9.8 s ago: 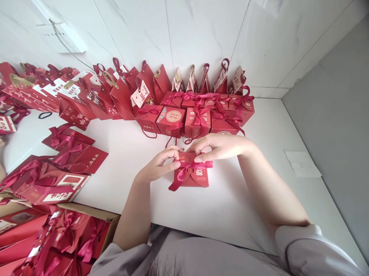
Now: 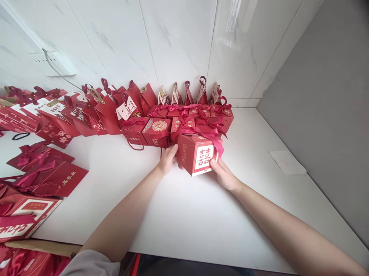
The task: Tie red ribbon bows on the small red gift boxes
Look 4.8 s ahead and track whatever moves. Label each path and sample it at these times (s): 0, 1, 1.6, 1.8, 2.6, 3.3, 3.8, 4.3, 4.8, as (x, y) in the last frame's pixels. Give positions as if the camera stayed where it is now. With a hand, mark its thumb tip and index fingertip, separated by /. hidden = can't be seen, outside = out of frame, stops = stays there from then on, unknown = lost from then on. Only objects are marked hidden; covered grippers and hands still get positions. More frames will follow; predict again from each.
red gift box with white label and bow: (196, 153) (168, 127) (176, 129) (175, 130) (192, 150) (185, 163) (184, 162) (179, 170) (153, 185)
left hand: (176, 145)/(185, 152) (148, 139)/(178, 137) (151, 136)/(183, 140) (150, 142)/(184, 138) (177, 171)/(189, 158) (174, 146)/(185, 138) (173, 144)/(190, 141) (175, 146)/(180, 147) (170, 140)/(151, 149)
right hand: (211, 159)/(199, 150) (216, 157)/(215, 141) (214, 155)/(212, 146) (213, 156)/(211, 146) unknown

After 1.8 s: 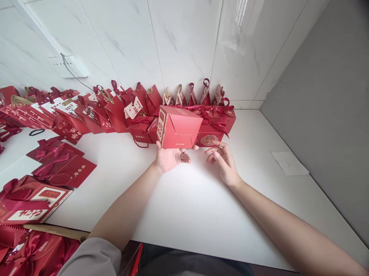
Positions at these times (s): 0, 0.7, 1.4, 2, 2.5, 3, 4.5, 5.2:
red gift box with white label and bow: (179, 128) (194, 147) (188, 159) (187, 158) (181, 166) (157, 178) (168, 185) (169, 184)
left hand: (155, 138)/(187, 136) (180, 166)/(191, 154) (177, 143)/(188, 136) (177, 141)/(192, 139) (178, 143)/(183, 145) (174, 136)/(156, 145) (162, 176)/(162, 158) (168, 178)/(163, 168)

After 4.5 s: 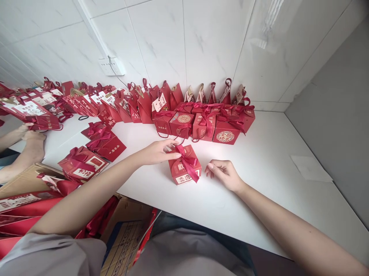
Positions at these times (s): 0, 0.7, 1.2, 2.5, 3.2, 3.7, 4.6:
red gift box with white label and bow: (184, 165) (185, 164) (189, 162) (190, 161) (191, 162) (193, 163) (196, 163)
left hand: (181, 156)/(181, 144) (186, 158)/(180, 152) (175, 151)/(184, 152) (178, 155)/(176, 137) (180, 156)/(187, 148) (179, 157)/(188, 150) (208, 165)/(200, 138)
right hand: (208, 165)/(207, 175) (197, 182)/(196, 195) (198, 182)/(195, 193) (197, 185)/(194, 194) (197, 186)/(194, 196) (197, 188)/(194, 197) (194, 192)/(193, 197)

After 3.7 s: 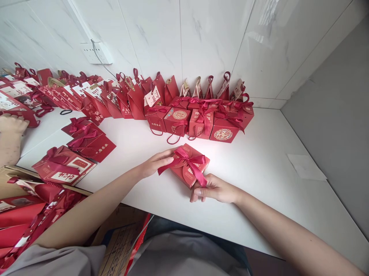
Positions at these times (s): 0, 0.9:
left hand: (175, 158)/(184, 150) (207, 168)/(198, 138)

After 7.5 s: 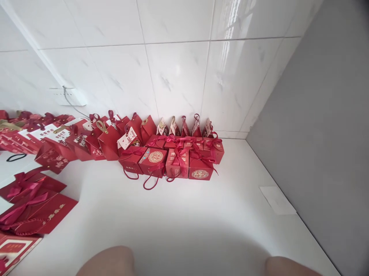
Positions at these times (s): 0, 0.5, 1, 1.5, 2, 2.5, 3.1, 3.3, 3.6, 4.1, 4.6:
dark red gift box with round gold emblem and bow: (201, 166) (201, 166) (201, 166) (203, 175) (203, 206) (205, 211) (204, 217) (199, 210) (192, 211) (199, 201) (200, 203)

